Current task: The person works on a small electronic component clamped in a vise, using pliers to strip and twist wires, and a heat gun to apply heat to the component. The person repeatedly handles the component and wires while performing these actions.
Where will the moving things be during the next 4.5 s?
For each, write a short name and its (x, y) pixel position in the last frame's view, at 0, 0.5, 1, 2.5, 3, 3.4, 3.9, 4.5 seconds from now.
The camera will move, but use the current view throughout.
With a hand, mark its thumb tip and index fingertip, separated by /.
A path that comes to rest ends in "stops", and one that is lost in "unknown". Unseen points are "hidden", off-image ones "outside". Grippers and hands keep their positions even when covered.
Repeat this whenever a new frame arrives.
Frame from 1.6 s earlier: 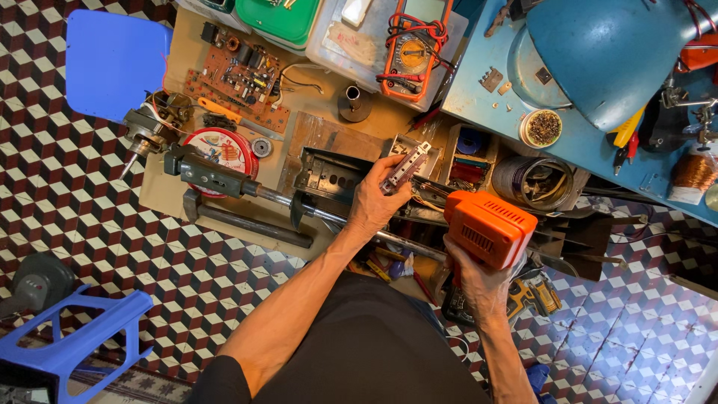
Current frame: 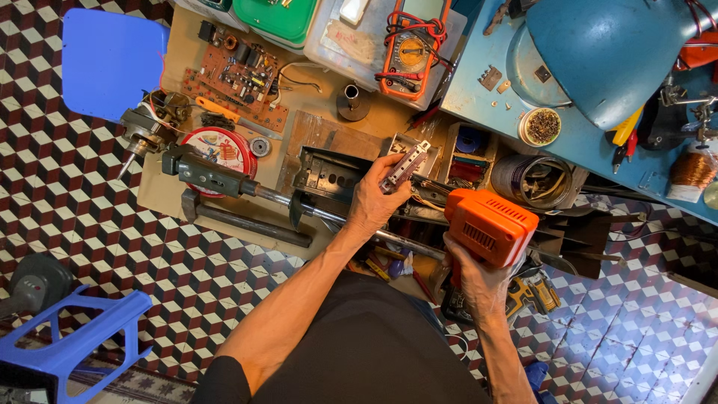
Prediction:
orange soldering gun: (489, 227) (487, 227) (487, 228) (594, 227) (591, 225) (589, 224) (598, 227) (584, 222)
right hand: (449, 242)/(459, 231) (448, 242)/(458, 231) (447, 242)/(456, 233) (546, 217)/(552, 213) (544, 217)/(550, 212) (543, 215)/(547, 212) (551, 219)/(549, 213) (540, 216)/(539, 212)

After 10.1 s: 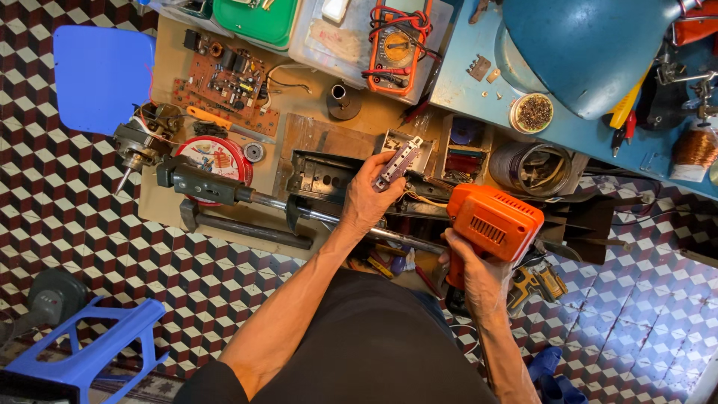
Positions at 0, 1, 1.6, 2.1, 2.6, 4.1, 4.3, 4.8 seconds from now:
orange soldering gun: (492, 224) (633, 281) outside outside hidden hidden hidden hidden
push-button switch block: (398, 164) (401, 163) (401, 167) (417, 167) (413, 165) (406, 158) (405, 157) (405, 168)
cream cable with wire ends: (429, 202) (429, 202) (429, 202) (429, 202) (429, 202) (467, 212) (468, 212) (473, 213)
left hand: (403, 181)/(394, 155) (405, 182)/(399, 157) (403, 187)/(392, 161) (419, 189)/(409, 162) (416, 185)/(406, 155) (406, 175)/(398, 153) (406, 175)/(397, 152) (408, 181)/(398, 158)
right hand: (450, 236)/(460, 222) (589, 275)/(580, 266) outside outside (649, 254)/(640, 250) (430, 182)/(423, 182) (431, 183)/(422, 185) (434, 178)/(429, 176)

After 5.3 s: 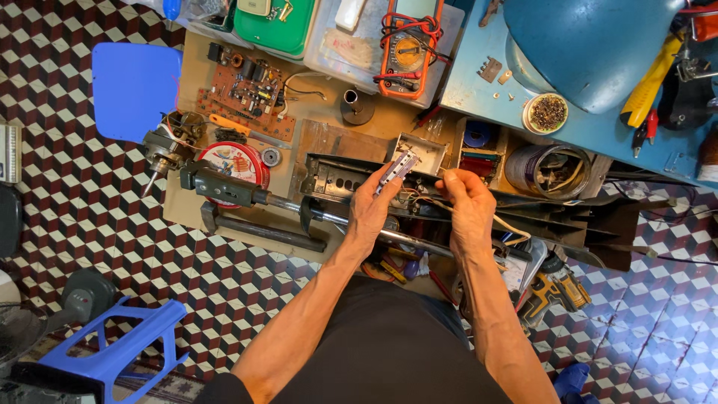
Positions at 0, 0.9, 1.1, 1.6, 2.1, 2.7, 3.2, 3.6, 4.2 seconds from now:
yellow-handled pliers: (388, 268) (388, 268) (388, 268) (388, 268) (388, 268) (388, 268) (383, 269) (391, 272) (455, 205)
left hand: (400, 180)/(396, 165) (389, 185)/(377, 158) (387, 187)/(374, 160) (388, 192)/(375, 160) (427, 203)/(435, 182) (440, 204)/(444, 198) (436, 207)/(443, 198) (439, 200)/(446, 192) (436, 187)/(438, 182)
right hand: (448, 176)/(444, 175) (435, 199)/(432, 193) (429, 200)/(427, 193) (440, 201)/(439, 197) (441, 201)/(442, 196) (468, 300)/(470, 296) (397, 286)/(399, 258) (397, 304)/(408, 277) (458, 228)/(471, 196)

